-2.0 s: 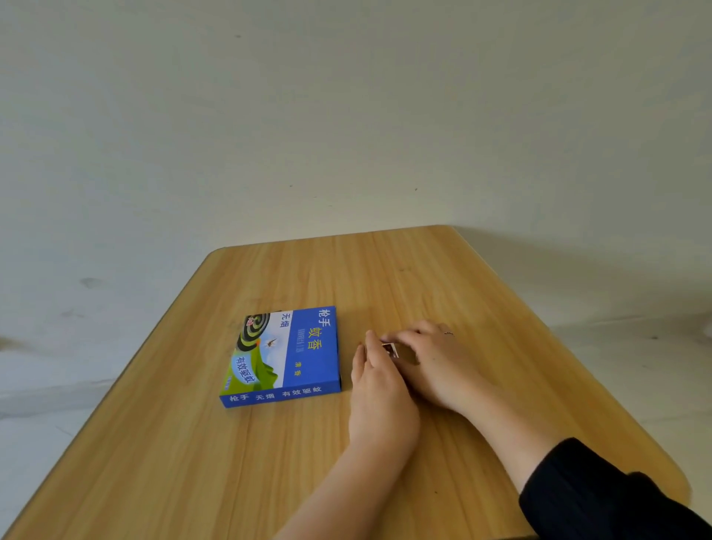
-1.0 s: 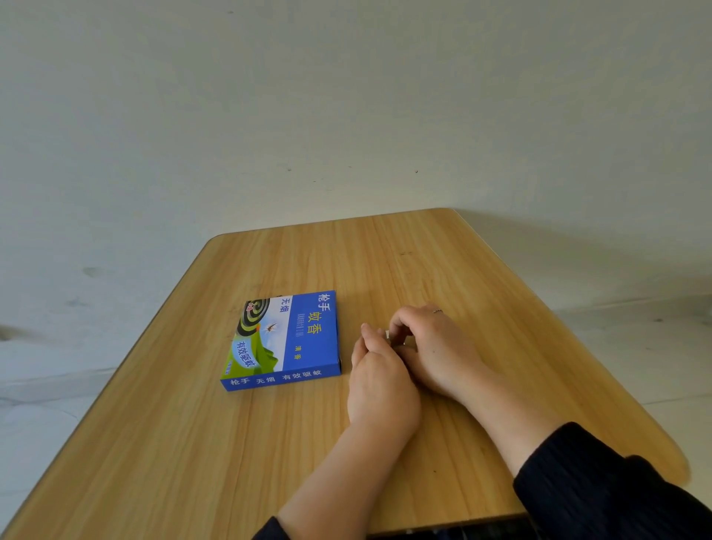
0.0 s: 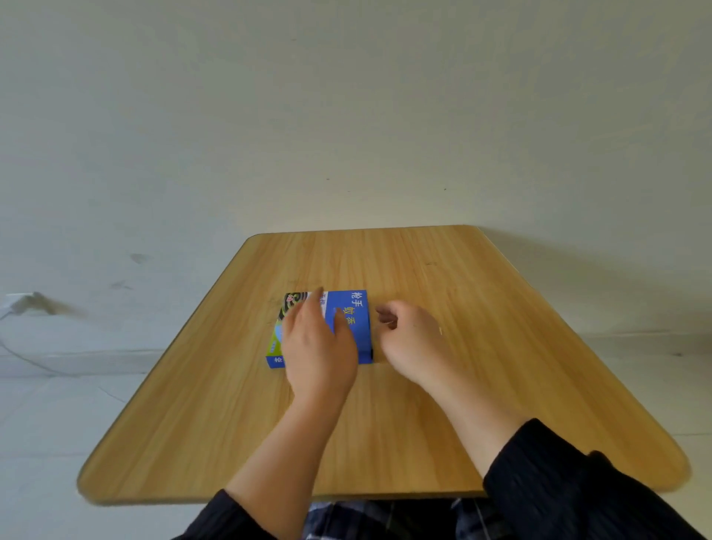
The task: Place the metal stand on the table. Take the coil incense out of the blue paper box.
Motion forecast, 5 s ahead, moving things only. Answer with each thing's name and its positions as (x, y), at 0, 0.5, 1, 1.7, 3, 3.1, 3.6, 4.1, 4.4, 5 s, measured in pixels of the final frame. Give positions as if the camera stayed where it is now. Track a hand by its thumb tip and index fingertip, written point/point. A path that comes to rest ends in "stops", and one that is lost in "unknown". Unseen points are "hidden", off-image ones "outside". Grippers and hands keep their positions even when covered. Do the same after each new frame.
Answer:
blue paper incense box: (323, 327) (316, 337) (295, 363) (300, 362) (296, 363) (297, 363) (295, 364) (297, 364) (294, 367) (281, 334)
black spiral incense coil: hidden hidden hidden hidden hidden hidden hidden (350, 368) (350, 365) (387, 323)
black spiral incense coil: hidden hidden hidden hidden hidden hidden hidden (350, 368) (350, 365) (387, 323)
left hand: (333, 309)/(315, 284) (290, 333)/(261, 330) (268, 353)/(239, 351) (277, 348)/(245, 356) (273, 350)/(243, 353) (274, 350)/(242, 352) (272, 350)/(239, 350) (272, 351)/(241, 353) (322, 371)/(286, 340) (302, 329)/(263, 321)
right hand: (377, 320)/(370, 310) (370, 344)/(362, 330) (347, 367)/(343, 369) (360, 371)/(355, 355) (343, 364)/(358, 357) (344, 364)/(361, 357) (340, 367)/(349, 351) (369, 365)/(391, 371) (355, 368)/(370, 368) (407, 326)/(415, 326)

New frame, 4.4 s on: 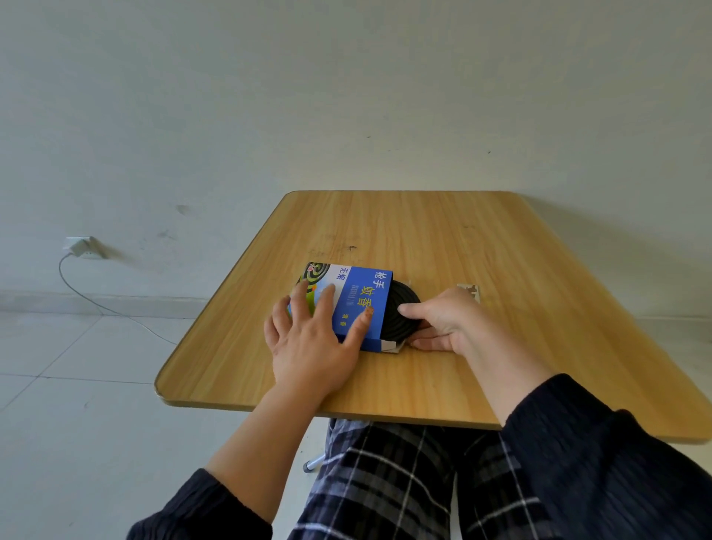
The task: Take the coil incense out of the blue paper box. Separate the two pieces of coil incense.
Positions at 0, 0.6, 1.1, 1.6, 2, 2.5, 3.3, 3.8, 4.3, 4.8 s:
blue paper incense box: (340, 305) (326, 278) stops
black spiral incense coil: (389, 311) (428, 273) (400, 281) (416, 293) (428, 301) (435, 294) (424, 296) stops
black spiral incense coil: (389, 311) (428, 273) (400, 281) (416, 293) (428, 301) (435, 294) (424, 296) stops
left hand: (367, 310)/(330, 283) (346, 275)/(307, 267) (401, 280)/(404, 275) (417, 288)/(419, 284) (432, 295)/(435, 289) (431, 292)/(438, 288) (416, 293)/(429, 286) (405, 281)/(431, 279) (409, 292)/(425, 285) (414, 300)/(422, 291)
right hand: (395, 313)/(408, 316) (448, 277)/(456, 278) (435, 273)/(435, 278) (446, 284)/(452, 284) (451, 276)/(440, 283) (449, 287)/(444, 282) (427, 300)/(432, 286) (423, 303)/(423, 289) (425, 299)/(432, 290) (424, 295)/(421, 288)

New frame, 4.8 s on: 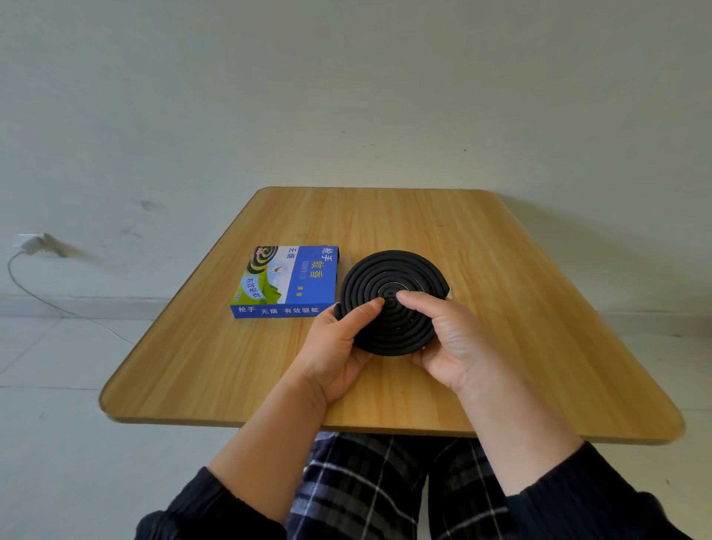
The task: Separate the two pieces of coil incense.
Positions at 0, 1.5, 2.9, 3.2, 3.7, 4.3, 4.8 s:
black spiral incense coil: (393, 302) (387, 300) (392, 302) (393, 303) (393, 297) (382, 292) (388, 301)
black spiral incense coil: (393, 302) (387, 300) (389, 304) (390, 304) (388, 298) (378, 292) (378, 304)
left hand: (382, 305)/(391, 294) (383, 309)/(378, 287) (331, 281)/(390, 277) (351, 286)/(396, 285) (364, 287)/(400, 284) (356, 277)/(393, 283) (355, 281)/(401, 294)
right hand: (392, 298)/(391, 290) (392, 297)/(403, 279) (396, 305)/(420, 245) (399, 303)/(419, 251) (397, 295)/(402, 268) (378, 292)/(384, 279) (376, 312)/(385, 294)

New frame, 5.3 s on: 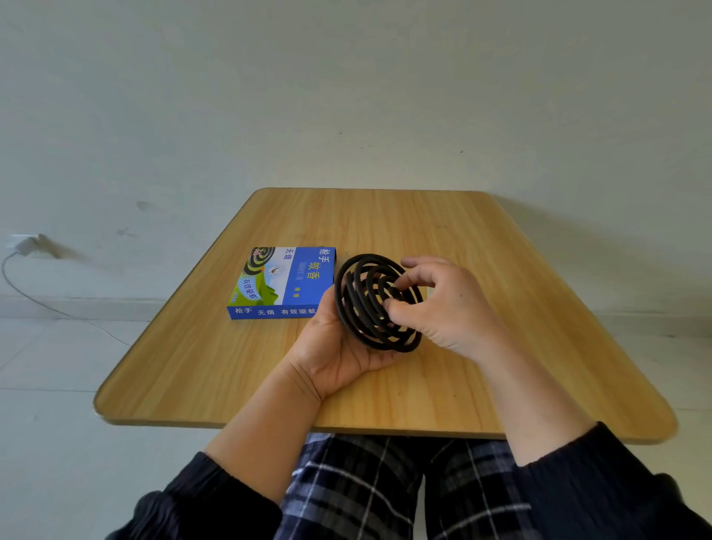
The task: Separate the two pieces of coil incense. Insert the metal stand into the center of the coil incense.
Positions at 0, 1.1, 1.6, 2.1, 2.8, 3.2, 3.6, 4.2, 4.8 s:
black spiral incense coil: (388, 303) (387, 275) (389, 281) (379, 284) (383, 280) (397, 278) (429, 294) (446, 295) (442, 296)
black spiral incense coil: (370, 303) (346, 263) (292, 258) (286, 271) stops
left hand: (357, 281)/(401, 293) (327, 240)/(371, 248) (274, 241)/(283, 244) (269, 263)/(237, 246) (364, 234)/(370, 260) (373, 262)/(388, 269) (404, 275)/(414, 282) (435, 278)/(426, 285) (435, 277)/(423, 286)
right hand: (384, 307)/(389, 291) (380, 272)/(391, 265) (382, 280)/(391, 271) (375, 284)/(385, 273) (374, 288)/(390, 270) (393, 285)/(397, 263) (436, 278)/(445, 275) (446, 286)/(452, 283) (444, 285)/(451, 285)

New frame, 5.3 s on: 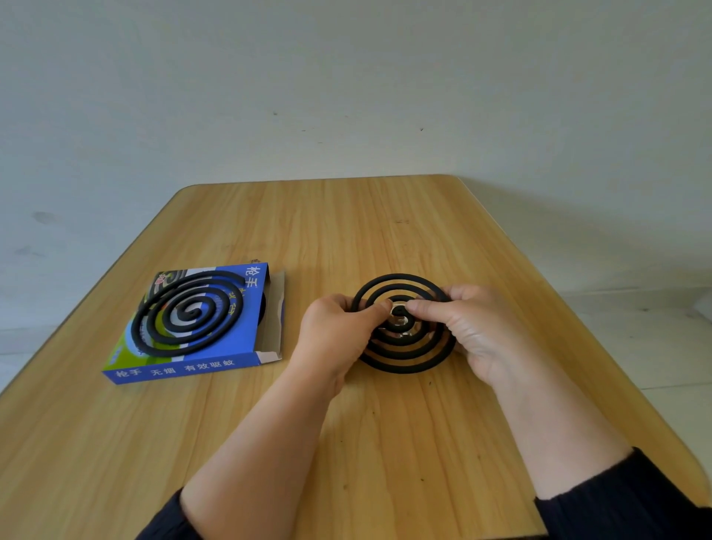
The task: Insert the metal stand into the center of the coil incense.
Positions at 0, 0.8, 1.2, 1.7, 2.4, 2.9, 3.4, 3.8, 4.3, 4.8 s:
left hand: (389, 300)/(377, 310) (390, 305)/(375, 313) (390, 302)/(375, 311) (394, 296)/(376, 313) (397, 299)/(375, 311) (393, 299)/(374, 309) (379, 281)/(369, 307) (353, 281)/(355, 307) (320, 304)/(326, 328) (249, 336)/(269, 355)
right hand: (401, 308)/(411, 306) (399, 311)/(409, 308) (397, 308)/(408, 307) (396, 309)/(409, 309) (396, 310)/(406, 307) (394, 312)/(408, 309) (398, 300)/(411, 310) (413, 290)/(422, 303) (462, 296)/(477, 315) (402, 307)/(399, 330)

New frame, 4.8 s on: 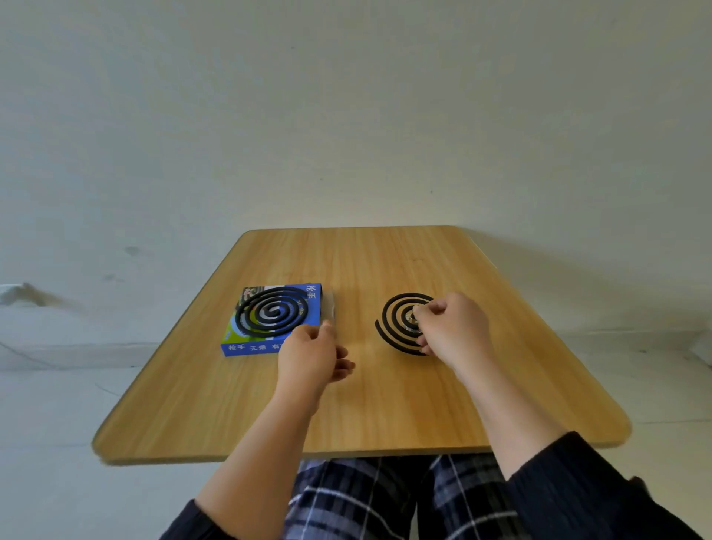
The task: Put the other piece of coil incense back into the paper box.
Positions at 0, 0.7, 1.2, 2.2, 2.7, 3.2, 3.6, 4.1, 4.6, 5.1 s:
blue paper incense box: (275, 318) (275, 318) (275, 318) (276, 319) (258, 322) (254, 320) (259, 326) (263, 327) (264, 327) (269, 328)
black spiral incense coil: (273, 312) (277, 311) (275, 315) (354, 288) (334, 303) (311, 311) hidden hidden hidden hidden
left hand: (323, 323)/(334, 337) (262, 306)/(229, 301) (261, 318)/(238, 303) (321, 321)/(278, 300) (299, 319)/(260, 293) (296, 318)/(253, 292) (300, 324)/(260, 296) (305, 345)/(278, 315) (304, 340)/(272, 320) (262, 322)/(245, 310)
right hand: (423, 305)/(421, 322) (304, 306)/(311, 315) (304, 313)/(313, 323) (370, 286)/(381, 271) (352, 306)/(365, 289) (323, 313)/(318, 309) (310, 334)/(293, 324) (325, 341)/(327, 312) (317, 324)/(313, 310) (316, 333)/(308, 319)

